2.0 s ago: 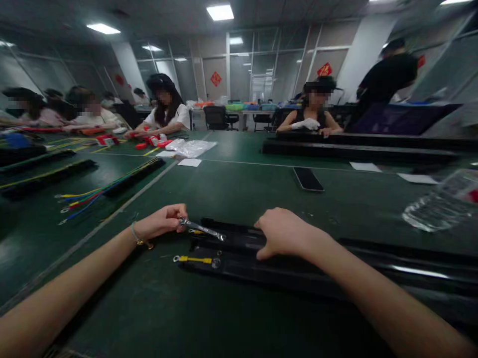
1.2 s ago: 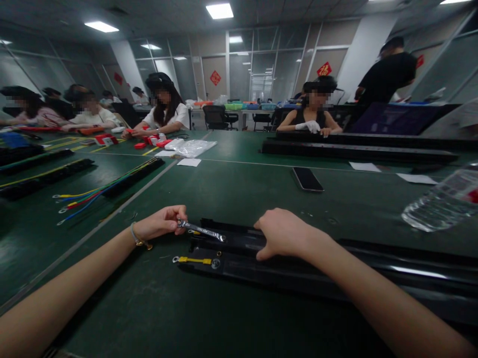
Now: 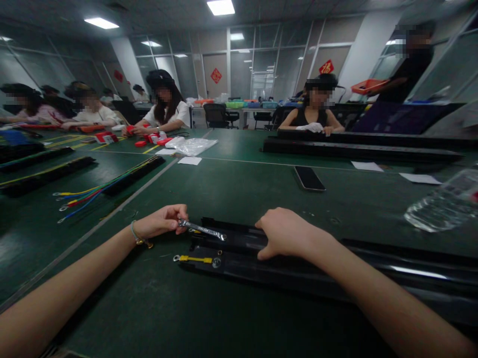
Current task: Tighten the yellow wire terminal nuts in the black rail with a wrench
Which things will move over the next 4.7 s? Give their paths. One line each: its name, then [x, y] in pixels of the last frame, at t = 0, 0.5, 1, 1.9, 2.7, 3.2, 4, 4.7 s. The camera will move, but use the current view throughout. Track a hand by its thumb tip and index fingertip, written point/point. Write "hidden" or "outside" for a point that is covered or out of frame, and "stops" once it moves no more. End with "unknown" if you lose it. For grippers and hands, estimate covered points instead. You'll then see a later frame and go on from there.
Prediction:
left hand: [180, 225]/[183, 220] [180, 225]/[183, 220] [179, 226]/[183, 221] [179, 227]/[183, 221] [185, 217]/[190, 212] [184, 219]/[188, 215] [175, 238]/[179, 228] [175, 237]/[179, 227]

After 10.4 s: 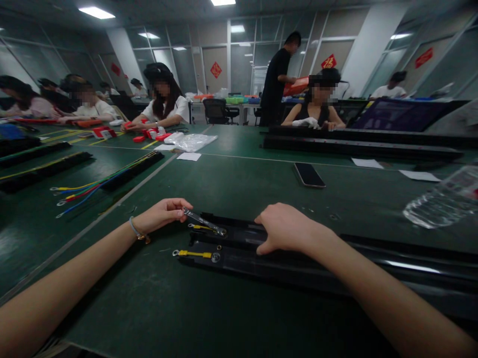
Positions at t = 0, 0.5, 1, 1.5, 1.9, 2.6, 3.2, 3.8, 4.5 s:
left hand: [186, 214]/[191, 210] [184, 214]/[193, 209] [176, 225]/[185, 220] [177, 225]/[185, 220] [185, 214]/[195, 208] [173, 233]/[181, 225] [185, 212]/[192, 207] [174, 232]/[179, 223] [178, 222]/[185, 217]

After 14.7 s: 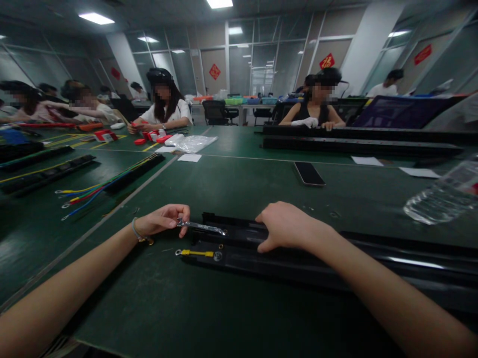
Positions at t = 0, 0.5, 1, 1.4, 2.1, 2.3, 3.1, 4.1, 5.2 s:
silver metal wrench: [201, 228] [205, 221] [201, 228] [203, 225] [201, 228] [203, 226] [202, 224] [207, 220] [207, 224]
left hand: [177, 226]/[185, 222] [186, 212]/[194, 209] [176, 217]/[183, 226] [186, 213]/[188, 219] [185, 217]/[187, 225] [185, 208]/[188, 221] [185, 211]/[189, 215] [196, 212]/[189, 208] [188, 222]/[189, 217]

